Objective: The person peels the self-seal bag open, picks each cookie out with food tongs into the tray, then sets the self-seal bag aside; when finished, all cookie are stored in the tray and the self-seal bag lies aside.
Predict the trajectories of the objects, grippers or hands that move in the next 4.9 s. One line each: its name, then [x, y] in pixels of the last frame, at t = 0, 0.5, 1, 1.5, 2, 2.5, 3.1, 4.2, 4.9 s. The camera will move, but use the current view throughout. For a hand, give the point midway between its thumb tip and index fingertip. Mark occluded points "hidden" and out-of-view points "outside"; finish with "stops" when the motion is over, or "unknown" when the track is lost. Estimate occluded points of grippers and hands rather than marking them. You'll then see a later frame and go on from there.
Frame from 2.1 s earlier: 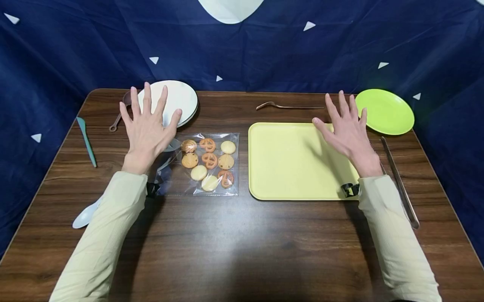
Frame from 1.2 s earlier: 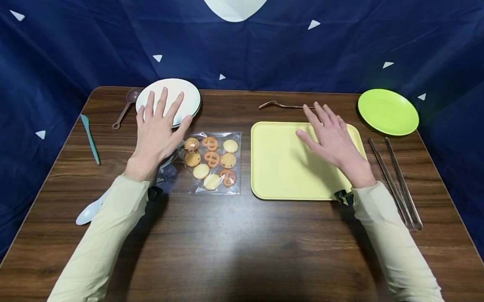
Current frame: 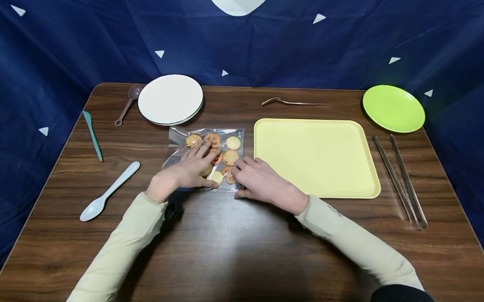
right hand: [229, 187] [229, 185] [228, 186] [231, 188] [235, 183] [228, 187] [239, 180] [238, 172] [237, 170]

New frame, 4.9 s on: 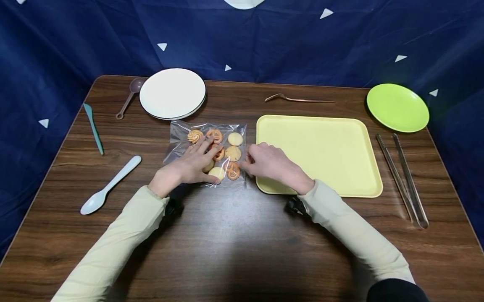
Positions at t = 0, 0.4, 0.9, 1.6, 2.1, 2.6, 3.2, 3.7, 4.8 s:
right hand: [239, 166] [237, 158] [246, 156] [239, 148] [249, 148] [238, 141] [246, 139] [250, 140] [341, 136]

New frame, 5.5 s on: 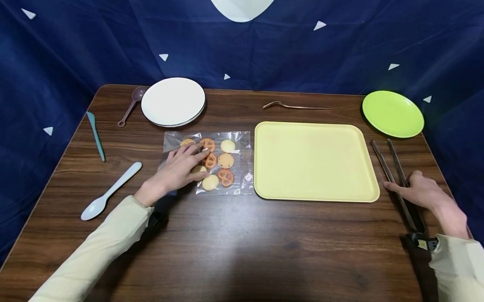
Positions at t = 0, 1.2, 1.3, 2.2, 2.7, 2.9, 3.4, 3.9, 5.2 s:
metal food tongs: [400, 186] [399, 181] [391, 179] [333, 165] [321, 164] [316, 165] [306, 162] [304, 163] [291, 153]
left hand: [201, 162] [200, 163] [200, 162] [192, 158] [173, 164] [173, 164] [174, 164] [172, 164] [166, 162]
right hand: [395, 185] [389, 181] [381, 179] [325, 170] [313, 166] [308, 167] [297, 166] [294, 167] [276, 155]

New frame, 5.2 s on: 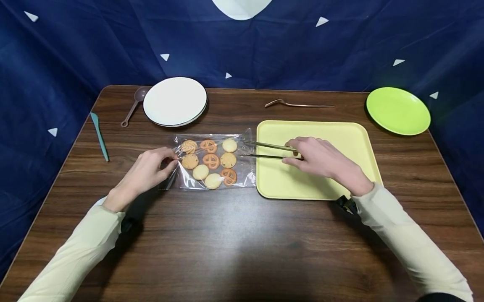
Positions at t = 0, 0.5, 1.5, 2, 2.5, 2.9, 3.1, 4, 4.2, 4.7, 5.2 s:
metal food tongs: [291, 154] [279, 152] [280, 153] [304, 149] [325, 152] [324, 151] [312, 153] [280, 159] [279, 161] [282, 160] [306, 157]
pale round cookie: [230, 145] [230, 145] [232, 146] [253, 140] [276, 140] stops
round chocolate chip cookie: [228, 160] [228, 160] [228, 160] [228, 160] [228, 160] [228, 160] [228, 160] [230, 157] [230, 158] [233, 157] [254, 147]
right hand: [278, 154] [266, 153] [268, 156] [293, 152] [313, 153] [314, 153] [304, 156] [269, 164] [269, 165] [274, 166] [299, 160]

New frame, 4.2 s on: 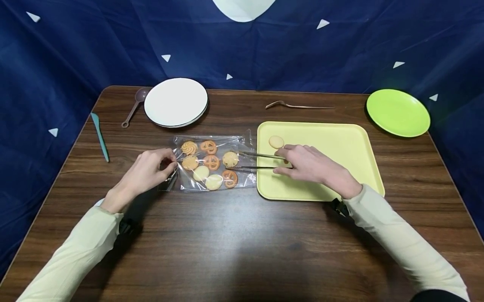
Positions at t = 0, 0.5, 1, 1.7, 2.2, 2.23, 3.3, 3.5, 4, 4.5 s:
metal food tongs: [280, 163] [283, 161] [307, 158] [352, 161] [338, 159] [333, 160] [288, 164] [286, 168] [286, 173] [283, 174]
round chocolate chip cookie: [231, 159] [233, 158] [255, 148] [303, 144] stops
right hand: [269, 166] [275, 167] [299, 162] [343, 163] [330, 163] [327, 163] [277, 170] [275, 173] [273, 177] [271, 179]

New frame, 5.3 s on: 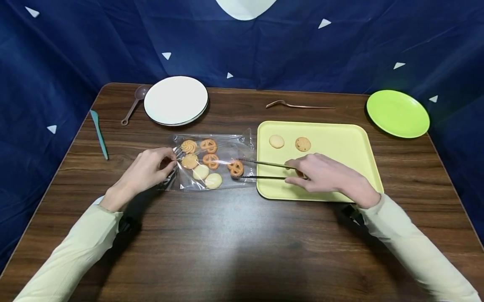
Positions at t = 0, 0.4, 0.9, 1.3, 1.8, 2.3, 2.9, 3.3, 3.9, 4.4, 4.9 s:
metal food tongs: [290, 172] [332, 162] [374, 166] [374, 166] [350, 166] [289, 166] [264, 168] [261, 168] [269, 166] [297, 167] [327, 172]
brown pretzel-shaped cookie: [236, 169] [279, 146] [325, 144] stops
brown pretzel-shaped cookie: [211, 161] [211, 161] [211, 161] [211, 161] [211, 161] [211, 161] [211, 161] [211, 161] [217, 162] [244, 156] [275, 156]
right hand: [286, 180] [327, 171] [368, 171] [370, 172] [345, 172] [286, 174] [259, 175] [255, 174] [263, 172] [296, 175] [321, 177]

